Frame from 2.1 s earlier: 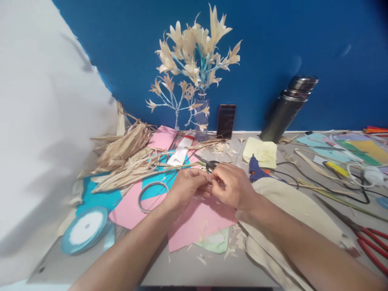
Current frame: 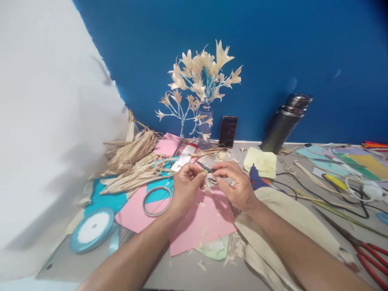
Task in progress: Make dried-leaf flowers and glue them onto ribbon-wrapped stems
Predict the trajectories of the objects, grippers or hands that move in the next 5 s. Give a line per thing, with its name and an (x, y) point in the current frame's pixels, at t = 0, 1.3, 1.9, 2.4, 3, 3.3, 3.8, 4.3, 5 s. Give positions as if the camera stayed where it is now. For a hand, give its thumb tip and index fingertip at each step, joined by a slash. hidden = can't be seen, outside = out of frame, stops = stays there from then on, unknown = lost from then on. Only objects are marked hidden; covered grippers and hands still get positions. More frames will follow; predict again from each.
small strip of white tape: (210, 175) (211, 178) (212, 180) (210, 178) (212, 180) (212, 181) (212, 181) (216, 184) (214, 193)
left hand: (208, 172)/(200, 174) (209, 173)/(210, 172) (208, 177)/(207, 180) (207, 176)/(204, 178) (203, 168)/(199, 173) (212, 179)/(210, 181) (201, 170)/(208, 169) (217, 186)/(217, 178) (215, 193)/(215, 190)
right hand: (219, 177)/(214, 178) (215, 176)/(216, 181) (218, 179)/(218, 183) (218, 181)/(218, 186) (222, 173)/(221, 177) (216, 179)/(214, 182) (223, 177)/(224, 180) (220, 180)/(220, 183) (225, 178)/(220, 177)

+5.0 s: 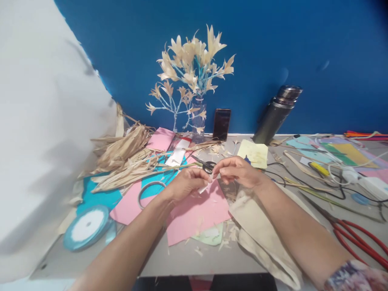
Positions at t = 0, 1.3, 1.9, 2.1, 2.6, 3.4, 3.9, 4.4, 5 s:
small dried-leaf flower: (202, 182) (202, 182) (202, 182) (202, 182) (202, 171) (198, 173) stops
small strip of white tape: (209, 185) (205, 171) (230, 152) (225, 161) (222, 177) (206, 174) (204, 170) (204, 174) (202, 187)
left hand: (209, 185)/(210, 182) (199, 168)/(198, 161) (179, 172)/(178, 178) (201, 188)/(198, 190) (198, 172)/(197, 174) (194, 170)/(196, 171) (201, 178)/(198, 174) (204, 180)/(197, 174) (201, 180)/(194, 177)
right hand: (219, 170)/(213, 170) (209, 168)/(210, 171) (232, 152)/(233, 153) (226, 156)/(227, 159) (222, 173)/(222, 176) (211, 184)/(210, 185) (210, 177)/(207, 180) (211, 178)/(206, 181) (208, 186)/(208, 189)

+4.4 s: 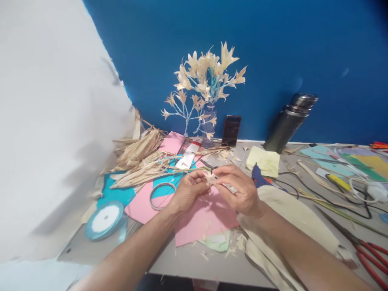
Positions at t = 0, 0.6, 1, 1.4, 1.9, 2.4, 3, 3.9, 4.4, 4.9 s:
small dried-leaf flower: (210, 178) (208, 179) (210, 180) (211, 179) (211, 179) (211, 178) (209, 180) (206, 187) (214, 175) (213, 178)
small strip of white tape: (213, 178) (211, 191) hidden hidden hidden hidden hidden hidden hidden hidden
left hand: (213, 184)/(207, 178) (211, 184)/(204, 180) (211, 186)/(205, 182) (212, 188)/(206, 183) (213, 185)/(206, 183) (212, 185)/(205, 182) (211, 188)/(208, 182) (207, 195)/(208, 187) (210, 181)/(208, 181) (213, 184)/(208, 189)
right hand: (220, 182)/(216, 185) (217, 190)/(216, 194) (219, 190)/(218, 192) (220, 189)/(220, 191) (219, 189)/(219, 191) (218, 186)/(219, 188) (217, 180)/(215, 184) (211, 188)/(211, 193) (217, 181)/(217, 185) (214, 184)/(216, 187)

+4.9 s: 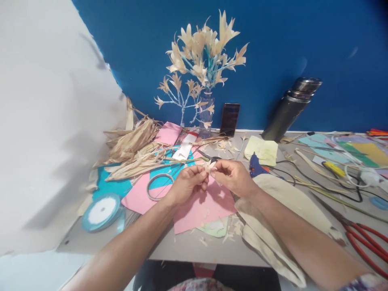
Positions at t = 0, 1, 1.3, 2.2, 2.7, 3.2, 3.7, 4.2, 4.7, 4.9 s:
small dried-leaf flower: (210, 167) (209, 167) (210, 167) (205, 163) (207, 162) (204, 164) (205, 164) (201, 163) (195, 158) (199, 159)
left hand: (211, 174)/(206, 179) (210, 171)/(206, 181) (211, 173)/(208, 182) (207, 170)/(205, 176) (208, 169)/(207, 176) (207, 169)/(206, 178) (207, 169)/(206, 177) (202, 165)/(201, 174) (199, 162)/(197, 170) (202, 164)/(198, 172)
right hand: (212, 173)/(214, 177) (210, 173)/(210, 171) (211, 174)/(213, 174) (211, 171)/(209, 169) (212, 170)/(211, 172) (211, 171)/(209, 169) (211, 171)/(211, 173) (211, 174)/(206, 163) (211, 175)/(214, 179) (208, 182)/(212, 180)

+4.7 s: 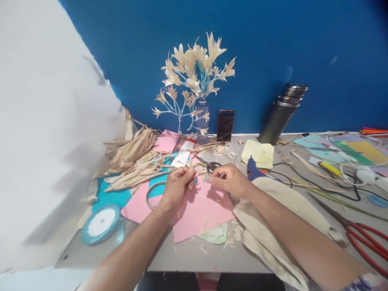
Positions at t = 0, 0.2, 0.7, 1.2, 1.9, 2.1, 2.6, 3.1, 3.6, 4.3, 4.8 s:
small dried-leaf flower: (192, 165) (195, 166) (201, 169) (202, 171) (203, 172) (203, 172) (202, 175) (203, 181) (204, 174) (209, 179) (212, 183)
left hand: (196, 169)/(194, 177) (199, 170)/(196, 178) (204, 176)/(201, 184) (202, 176)/(205, 184) (206, 178)/(206, 187) (205, 179)/(204, 183) (208, 182)/(202, 181) (206, 182)/(202, 187) (204, 181)/(206, 188) (212, 193)/(212, 194) (219, 200)/(216, 201)
right hand: (209, 181)/(211, 184) (206, 188)/(210, 185) (206, 177)/(206, 177) (207, 175)/(207, 179) (208, 178)/(209, 181) (208, 178)/(209, 182) (209, 179)/(209, 182) (208, 181)/(209, 183) (205, 180)/(209, 180) (202, 187)/(214, 182) (199, 190)/(217, 184)

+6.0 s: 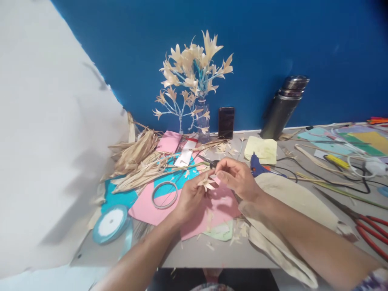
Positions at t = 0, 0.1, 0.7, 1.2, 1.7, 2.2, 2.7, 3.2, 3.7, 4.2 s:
small dried-leaf flower: (207, 183) (205, 183) (207, 185) (210, 181) (210, 178) (210, 180) (207, 175) (209, 173) (206, 172) (201, 168)
left hand: (210, 180)/(219, 183) (207, 179)/(217, 181) (207, 183)/(206, 164) (208, 179)/(207, 181) (211, 180)/(207, 186) (207, 175)/(203, 184) (202, 171)/(200, 186) (206, 178)/(208, 176) (207, 179)/(205, 178) (206, 173)/(201, 177)
right hand: (215, 174)/(218, 176) (210, 178)/(215, 181) (208, 186)/(212, 189) (211, 182)/(212, 185) (210, 177)/(216, 182) (219, 162)/(215, 179) (207, 178)/(213, 187) (210, 177)/(216, 182) (239, 140)/(243, 148) (213, 163)/(214, 171)

